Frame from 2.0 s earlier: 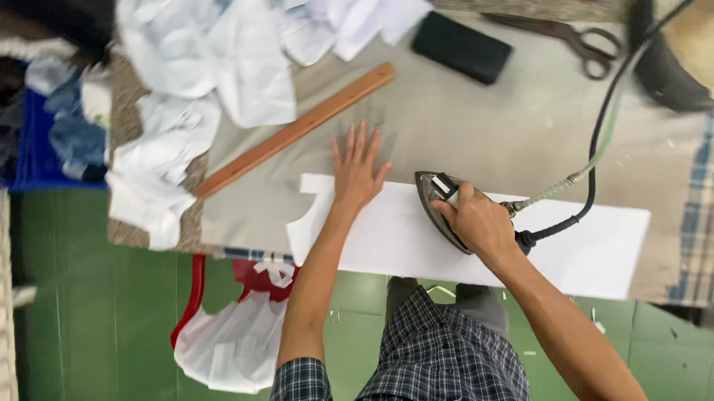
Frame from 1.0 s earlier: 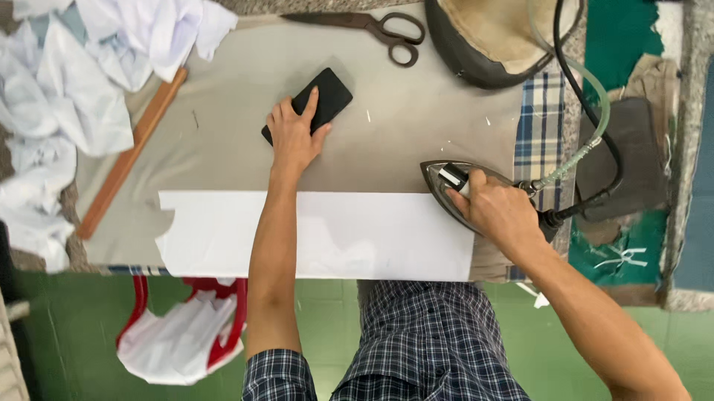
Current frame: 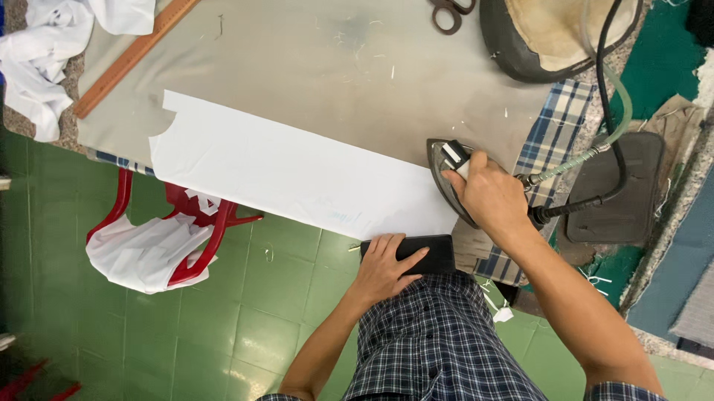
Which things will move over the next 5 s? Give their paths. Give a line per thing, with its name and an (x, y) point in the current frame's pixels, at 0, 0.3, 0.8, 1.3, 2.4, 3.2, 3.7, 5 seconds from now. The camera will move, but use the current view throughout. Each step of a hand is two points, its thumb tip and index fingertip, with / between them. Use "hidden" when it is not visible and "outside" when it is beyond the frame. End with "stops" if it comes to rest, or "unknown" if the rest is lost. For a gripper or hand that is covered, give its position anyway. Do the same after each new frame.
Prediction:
metal steam iron: (473, 184) (494, 190) (632, 209) hidden (614, 204) (614, 204) (623, 212) (521, 219)
black rectangular pressing block: (409, 255) (415, 233) (438, 132) (424, 102) stops
white fabric garment panel: (299, 178) (299, 178) (299, 178) (299, 178) (299, 178) (290, 181) (282, 182) (282, 182)
left hand: (421, 274)/(428, 248) (429, 254)/(438, 228) (448, 157)/(472, 129) (300, 209)/(278, 190) (332, 222)/(331, 198) (444, 226)/(437, 197) (458, 238)/(447, 203) (461, 234)/(448, 197)
right hand: (447, 175)/(478, 172) (471, 181)/(502, 178) (651, 184)/(685, 197) unknown

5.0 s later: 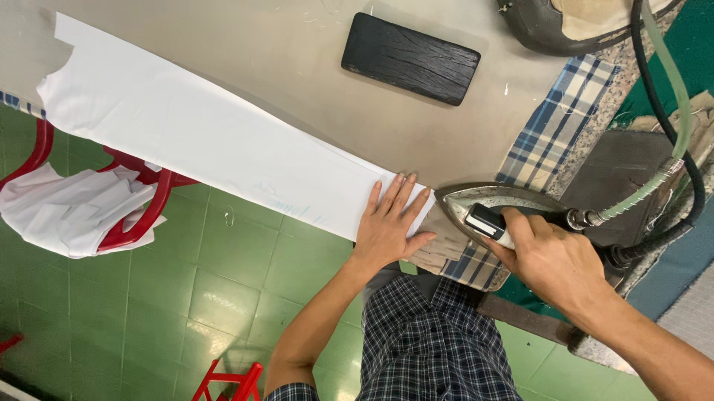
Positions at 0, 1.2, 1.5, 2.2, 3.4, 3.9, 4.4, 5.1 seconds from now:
metal steam iron: (511, 223) (492, 212) (501, 215) (475, 202) (425, 178) (424, 175) (381, 158) (379, 163)
left hand: (438, 234)/(429, 188) (375, 200)/(361, 159) (374, 198)/(362, 155) (370, 193)/(360, 154) (299, 162)/(284, 124) (296, 154)/(283, 119) (300, 158)/(283, 118) (250, 136)/(231, 99)
right hand: (491, 245)/(509, 212) (470, 232)/(489, 201) (478, 238)/(499, 207) (454, 223)/(471, 192) (402, 205)/(417, 161) (400, 196)/(419, 161) (356, 176)/(375, 144) (405, 224)/(394, 177)

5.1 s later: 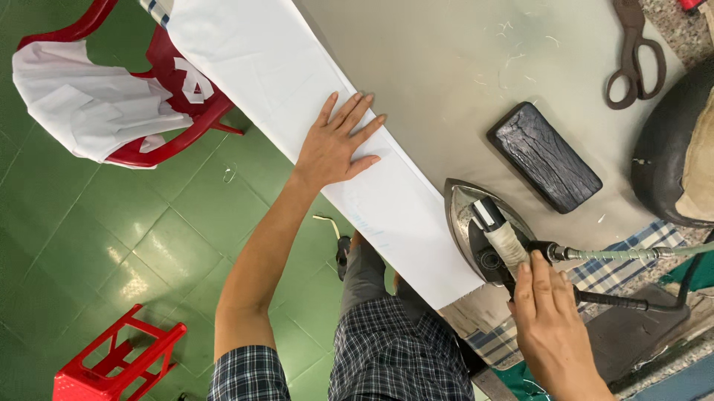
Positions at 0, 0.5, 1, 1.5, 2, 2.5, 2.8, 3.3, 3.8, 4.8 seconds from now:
metal steam iron: (493, 236) (504, 239) (510, 249) (490, 225) (475, 205) (475, 203) (467, 193) (441, 161) (434, 158) (430, 154)
left hand: (383, 155)/(385, 116) (433, 200)/(442, 160) (413, 187)/(421, 150) (412, 186)/(420, 148) (373, 144)/(379, 103) (369, 132)/(375, 93) (368, 130)/(373, 91) (366, 128)/(370, 88) (318, 76)/(321, 39) (316, 72)/(325, 34)
right hand: (505, 304)/(522, 264) (486, 251)/(505, 218) (486, 260)/(521, 237) (470, 232)/(500, 214) (452, 211)/(481, 191) (452, 213)/(478, 188) (442, 199)/(471, 177) (408, 159)/(441, 139) (425, 209)/(437, 169) (400, 150)/(427, 125)

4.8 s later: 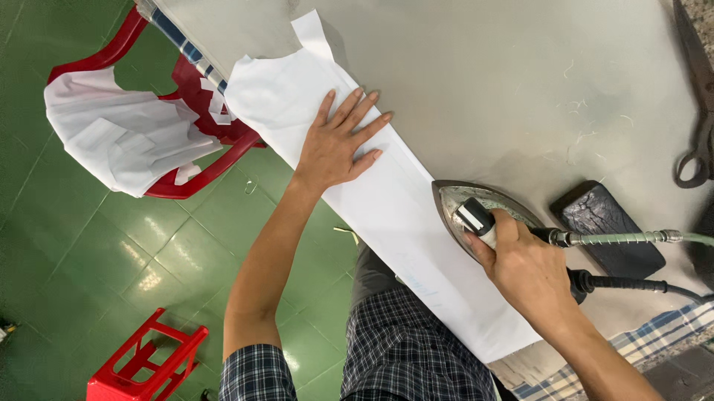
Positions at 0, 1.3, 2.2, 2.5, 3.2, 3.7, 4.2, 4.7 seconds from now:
metal steam iron: (491, 227) (456, 182) (456, 182) (456, 182) (456, 179) (459, 180) (432, 144) (433, 147)
black rectangular pressing block: (608, 232) (608, 232) (532, 310) (500, 265) (504, 277) stops
left hand: (382, 149)/(394, 115) (381, 147)/(390, 110) (386, 150)/(382, 103) (383, 151)/(385, 105) (355, 124)/(360, 80) (356, 119)/(361, 74) (347, 112)/(344, 71) outside
right hand: (472, 239)/(499, 213) (510, 241)/(544, 213) (520, 331)/(547, 318) (491, 286)/(512, 264) (455, 212)/(469, 171) (424, 183)/(458, 163) (390, 138)/(430, 121) (389, 146)/(431, 125)

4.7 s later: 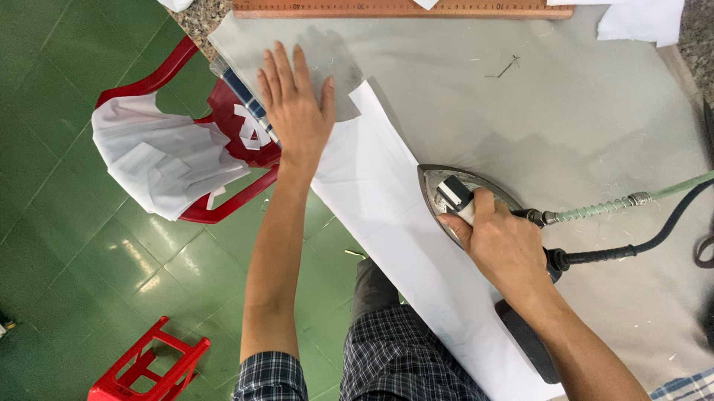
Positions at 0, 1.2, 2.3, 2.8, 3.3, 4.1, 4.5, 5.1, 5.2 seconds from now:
metal steam iron: (473, 209) (475, 213) (473, 199) (462, 188) (464, 188) (427, 127) (425, 119) (408, 104) (407, 102)
black rectangular pressing block: (531, 340) (531, 340) (531, 340) (531, 340) (531, 340) (531, 340) (527, 299) (473, 234) (473, 232)
left hand: (334, 80)/(303, 51) (380, 148)/(387, 113) (364, 123)/(370, 88) (358, 119)/(363, 87) (362, 124)/(369, 89) (386, 194)/(379, 170) (540, 338)/(566, 330) (467, 251)/(495, 234) (462, 252)/(495, 235)
right hand: (445, 220)/(484, 203) (445, 220)/(474, 188) (442, 202)/(473, 186) (459, 240)/(473, 203) (429, 193)/(457, 160) (379, 107)/(412, 93) (375, 102)/(407, 92) (355, 79)/(390, 71) (355, 78)/(389, 70)

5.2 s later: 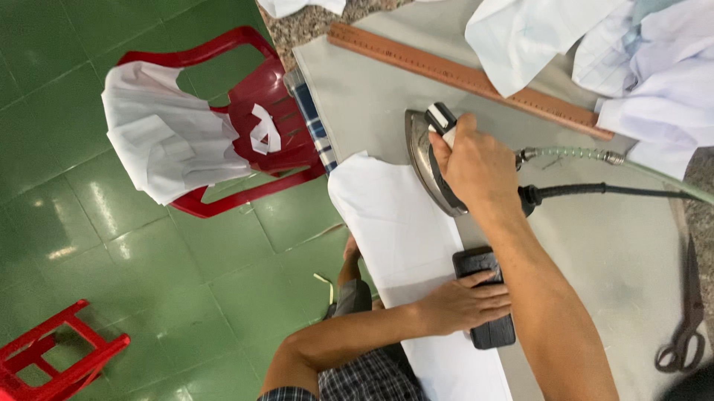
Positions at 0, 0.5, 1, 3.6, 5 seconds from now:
metal steam iron: (452, 164) (446, 153) (514, 162) hidden outside
black rectangular pressing block: (484, 297) (484, 296) (457, 218) (534, 123) outside
white fabric garment panel: (422, 281) (422, 281) (422, 281) (422, 281) outside
left hand: (474, 316)/(513, 307) (465, 323)/(511, 307) (445, 236)/(478, 234) (508, 144)/(541, 97) (539, 347)/(527, 326)
right hand: (434, 136)/(466, 139) (428, 126)/(459, 127) (475, 138)/(509, 130) outside outside

